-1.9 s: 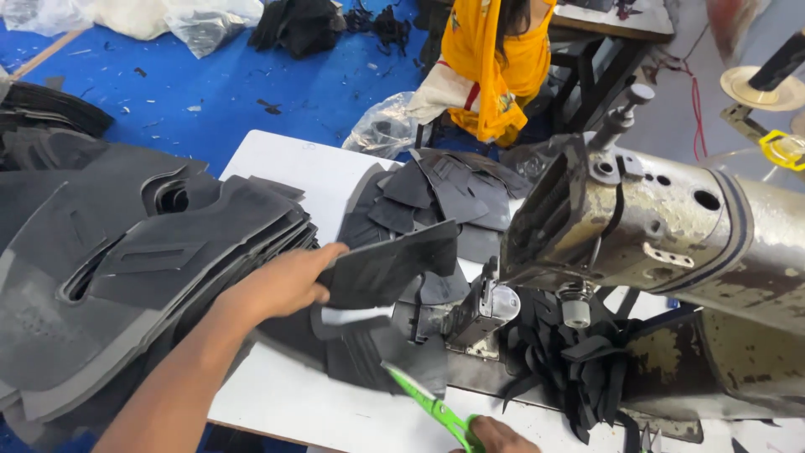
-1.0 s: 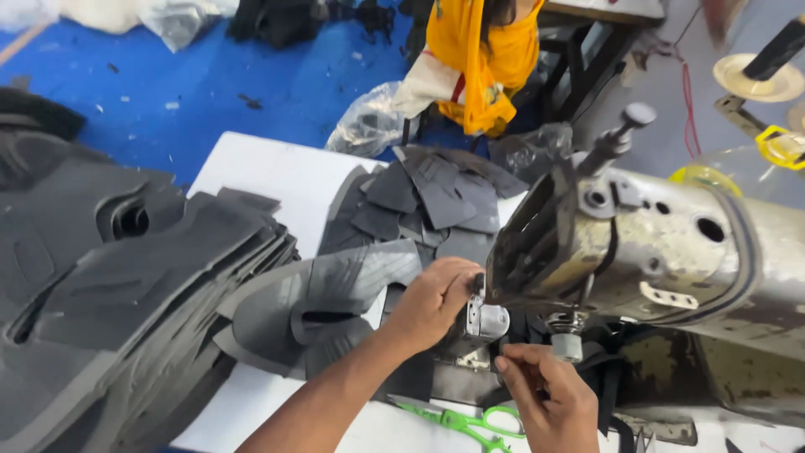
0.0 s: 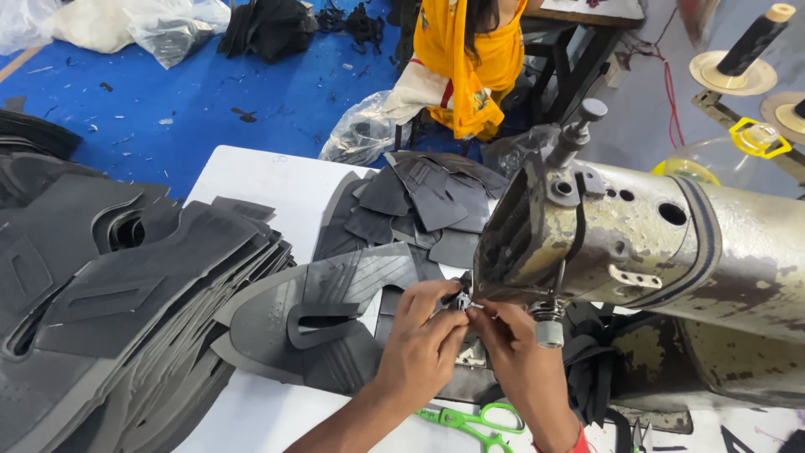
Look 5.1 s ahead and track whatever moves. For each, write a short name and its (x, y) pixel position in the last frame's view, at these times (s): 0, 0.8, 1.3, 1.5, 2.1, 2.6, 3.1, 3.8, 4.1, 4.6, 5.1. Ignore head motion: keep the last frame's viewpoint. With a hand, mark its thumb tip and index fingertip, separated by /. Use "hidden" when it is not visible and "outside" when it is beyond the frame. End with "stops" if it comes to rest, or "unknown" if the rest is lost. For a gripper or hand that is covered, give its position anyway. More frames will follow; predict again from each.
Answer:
green-handled scissors: (458, 420) (458, 420) (458, 420) (458, 420) (453, 421) (538, 440) outside (703, 433) stops
dark grey shoe upper: (322, 320) (322, 320) (322, 320) (322, 320) (322, 320) (322, 320) (322, 320) (322, 320) (324, 318) (345, 389) (358, 421)
left hand: (462, 327)/(462, 320) (428, 356)/(428, 323) (350, 392)/(358, 408) (353, 398)/(357, 421) (348, 295)/(349, 263) (375, 430)/(382, 421) (391, 440)/(372, 446) (358, 346)/(376, 332) (344, 279)/(330, 247) (334, 305)/(329, 300) (309, 383)/(292, 362)
right hand: (483, 316)/(484, 303) (481, 327)/(484, 317) (467, 333)/(468, 335) (469, 331)/(474, 342) (499, 449)/(486, 416) unknown

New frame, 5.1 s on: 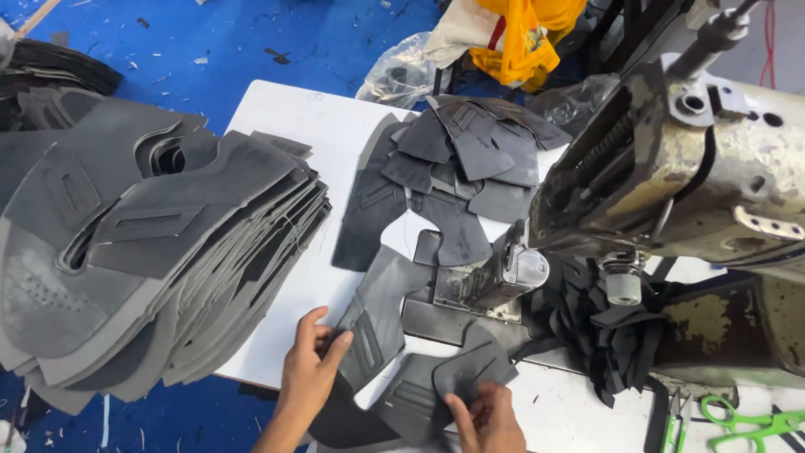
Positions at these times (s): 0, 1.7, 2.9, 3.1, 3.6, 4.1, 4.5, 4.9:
dark grey shoe upper: (390, 377) (414, 379) (502, 341) (502, 325) (488, 311) (488, 313) stops
black U-shaped eyestay piece: (338, 274) (338, 274) hidden hidden hidden (500, 351) (495, 354) (500, 376)
left hand: (347, 336)/(329, 314) (413, 375)/(353, 291) (453, 288)/(457, 272) (470, 255)/(473, 244) (466, 340)/(491, 331) (460, 336)/(465, 330) (473, 352)/(473, 320) (478, 354)/(485, 332)

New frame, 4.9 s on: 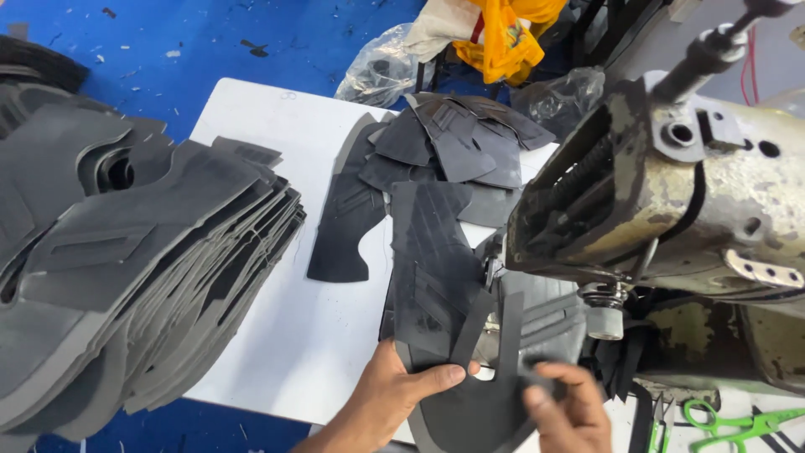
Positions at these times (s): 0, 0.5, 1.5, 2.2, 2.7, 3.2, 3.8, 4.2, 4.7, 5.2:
dark grey shoe upper: (475, 330) (477, 326) (465, 308) (476, 300) (481, 318) (481, 318) (479, 316) (474, 309) (467, 306) (481, 286)
black U-shaped eyestay piece: (484, 388) (480, 381) (477, 341) (487, 334) (495, 358) (496, 363) (494, 361) (489, 350) (479, 336) (492, 307)
left hand: (460, 375)/(467, 349) (459, 371)/(458, 350) (467, 366)/(470, 335) (476, 348)/(474, 316) (476, 347)/(475, 322) (472, 347)/(474, 320) (469, 346)/(471, 318) (468, 338)/(473, 319) (473, 333)/(476, 317) (483, 301)/(490, 293)
right hand: (537, 390)/(552, 370) (503, 390)/(527, 370) (482, 327)/(496, 326) (491, 311)/(495, 293) (521, 294)/(524, 281) (541, 286)/(544, 272) (553, 274)/(540, 248) (549, 284)/(558, 268) (510, 327)/(482, 287) (515, 318)/(513, 288)

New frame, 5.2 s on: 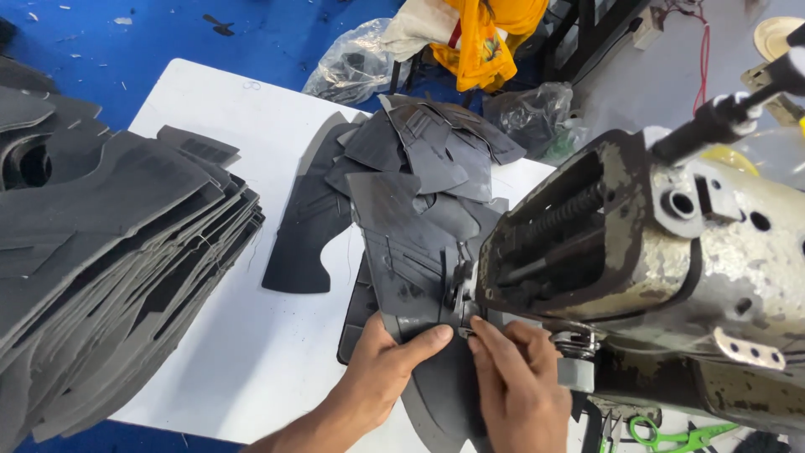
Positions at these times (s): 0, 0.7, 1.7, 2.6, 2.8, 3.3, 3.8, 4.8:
dark grey shoe upper: (443, 315) (444, 303) (436, 287) (441, 308) (443, 313) (446, 313) (441, 320) (430, 342)
black U-shaped eyestay piece: (453, 342) (453, 317) (461, 289) (450, 301) (449, 306) (453, 304) (452, 300) (440, 322)
left hand: (444, 332)/(452, 322) (440, 321)/(423, 273) (458, 274)/(477, 274) (405, 339)/(416, 305) (441, 342)/(442, 324) (443, 333)/(445, 321) (435, 300)/(441, 276) (433, 340)/(435, 267)
right hand: (477, 351)/(476, 320) (474, 341)/(478, 317) (461, 324)/(483, 311) (476, 344)/(479, 323) (467, 340)/(477, 316) (475, 341)/(469, 308) (463, 335)/(466, 306) (469, 346)/(464, 323)

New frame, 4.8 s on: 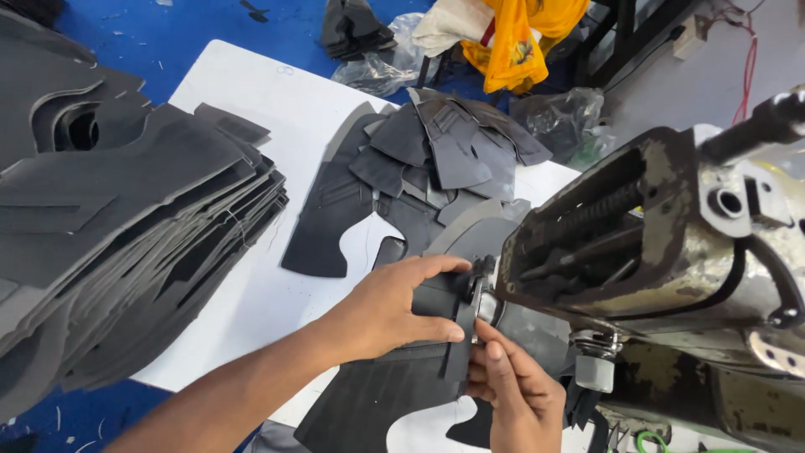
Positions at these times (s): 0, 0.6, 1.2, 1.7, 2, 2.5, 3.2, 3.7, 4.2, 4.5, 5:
dark grey shoe upper: (450, 340) (462, 328) (460, 294) (444, 271) (452, 281) (453, 303) (450, 308) (441, 293) (464, 380) (449, 377) (450, 364)
black U-shaped eyestay piece: (462, 321) (472, 304) (484, 247) (429, 224) (439, 230) (476, 275) hidden hidden (445, 374) stops
left hand: (457, 336)/(463, 264) (461, 318)/(470, 251) (469, 268)/(475, 206) (430, 281)/(413, 232) (430, 269)/(406, 207) (472, 262)/(492, 257) (464, 280)/(481, 272) (467, 286)/(475, 280) (477, 341)/(462, 327) (470, 331)/(461, 323) (469, 350)/(461, 319)
right hand: (488, 347)/(483, 325) (468, 350)/(485, 320) (475, 324)/(483, 303) (480, 359)/(489, 326) (467, 367)/(479, 332) (466, 366)/(481, 333) (609, 364)/(634, 349) (438, 387)/(498, 340) (497, 425)/(539, 363) (464, 410)/(499, 352) (427, 428)/(494, 368)

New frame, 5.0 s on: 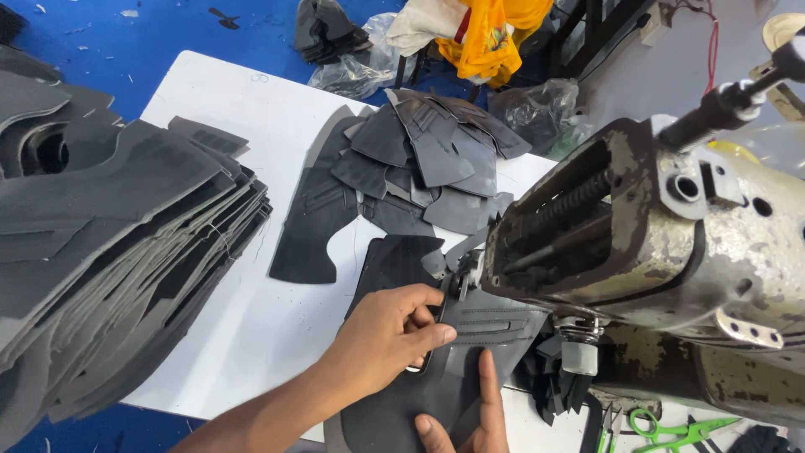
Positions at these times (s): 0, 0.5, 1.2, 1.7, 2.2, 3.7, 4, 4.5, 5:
dark grey shoe upper: (438, 352) (434, 327) (434, 291) (442, 286) (432, 295) (412, 288) (421, 307) (427, 313) (433, 317)
black U-shaped eyestay piece: (430, 365) (442, 321) (450, 278) (446, 264) (433, 265) (432, 258) (428, 268) (427, 277) (427, 279)
left hand: (452, 336)/(444, 307) (441, 323)/(412, 321) (431, 301)/(428, 298) (438, 310)/(433, 306) (454, 312)/(438, 305) (450, 303)/(434, 300) (452, 308)/(442, 298) (444, 309)/(439, 289) (443, 330)/(441, 305)
right hand: (420, 416)/(482, 353) (443, 375)/(486, 320) (448, 325)/(494, 283) (470, 307)/(492, 275) (467, 379)/(490, 339) (468, 348)/(483, 308) (492, 365)/(501, 327) (495, 363)/(506, 319) (506, 365)/(526, 321)

